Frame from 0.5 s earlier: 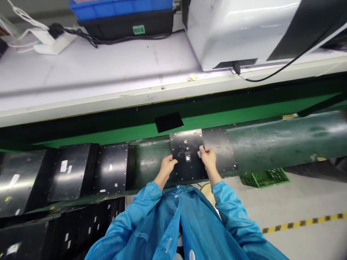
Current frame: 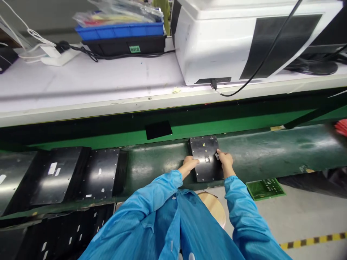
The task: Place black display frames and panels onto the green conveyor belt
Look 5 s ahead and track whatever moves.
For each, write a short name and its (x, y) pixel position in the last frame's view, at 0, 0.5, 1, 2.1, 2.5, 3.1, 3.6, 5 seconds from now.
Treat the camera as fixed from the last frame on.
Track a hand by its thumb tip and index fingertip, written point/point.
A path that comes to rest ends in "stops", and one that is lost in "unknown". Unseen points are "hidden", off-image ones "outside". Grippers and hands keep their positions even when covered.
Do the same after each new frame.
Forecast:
black cover plate with small stickers: (206, 158) (191, 154) stops
black cover plate with white labels: (100, 173) (104, 167) (105, 166) (146, 160) (139, 159) (121, 166) (105, 172) (103, 171)
black slotted display frame: hidden hidden hidden (148, 157) (142, 156) (151, 167) (163, 165) (163, 171)
glossy black panel: (158, 130) (158, 130) (158, 130) (158, 130) (158, 130) (158, 130) (158, 130) (115, 124)
left hand: (199, 162)/(198, 163) (118, 165)/(114, 161) (109, 176)/(103, 170) (149, 177)/(147, 163) (135, 168)/(137, 169) unknown
right hand: (217, 150)/(219, 155) (195, 148)/(196, 148) (116, 166)/(119, 168) (141, 164)/(149, 164) (133, 162)/(142, 159) (147, 159)/(147, 155) (169, 153)/(169, 152) (150, 156)/(149, 158)

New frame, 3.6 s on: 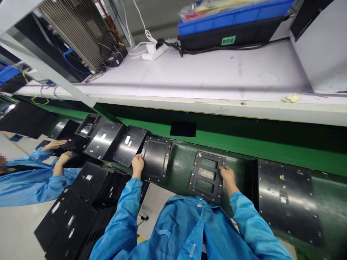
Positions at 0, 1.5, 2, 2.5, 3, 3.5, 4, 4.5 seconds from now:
glossy black panel: (183, 129) (191, 123) (208, 171) (216, 182) (217, 179) (206, 175) stops
left hand: (140, 155)/(143, 156) (183, 133)/(182, 132) (205, 183)/(202, 175) (209, 197)/(201, 192) (195, 185)/(189, 183) (188, 184)/(187, 184) (190, 185)/(186, 184) (190, 186)/(186, 186)
right hand: (220, 167)/(219, 167) (202, 164)/(200, 165) (211, 166)/(210, 166) (218, 168)/(218, 169) (218, 165)/(219, 166) (210, 165)/(212, 166) (208, 166)/(209, 166) (213, 189)/(217, 193)

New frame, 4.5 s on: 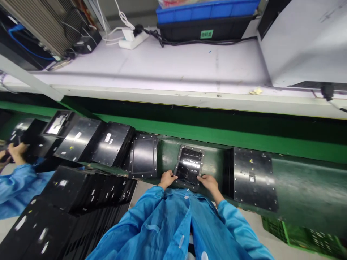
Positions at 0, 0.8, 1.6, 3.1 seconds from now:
right hand: (198, 177)/(201, 180) (198, 188)/(202, 188) (201, 178)/(203, 176) (201, 155)/(203, 155)

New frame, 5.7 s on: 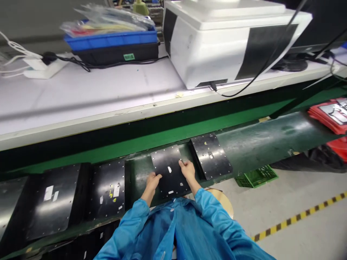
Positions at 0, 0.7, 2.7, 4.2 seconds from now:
black cover plate with white labels: (170, 172) (210, 158) hidden hidden
black cover plate with yellow and white labels: (107, 190) (107, 190) (110, 180) (145, 170)
left hand: (163, 175)/(160, 175) (207, 163)/(201, 158) (109, 188)/(103, 186) (165, 179)/(152, 165)
right hand: (180, 161)/(183, 166) (221, 147)/(223, 151) unknown

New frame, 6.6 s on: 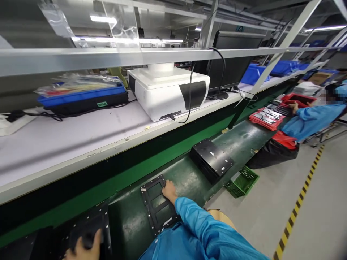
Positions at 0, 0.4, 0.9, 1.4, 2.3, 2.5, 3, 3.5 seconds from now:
left hand: (99, 236)/(78, 235) (108, 226)/(94, 224) (107, 225)/(92, 223) (106, 224)/(91, 223) (104, 227)/(90, 224) stops
right hand: (164, 189)/(165, 183) (167, 192)/(166, 184) (172, 193)/(170, 189) (177, 188)/(174, 185) (176, 188)/(173, 185) (175, 182)/(174, 180) (172, 121)/(177, 117) (171, 116)/(174, 116)

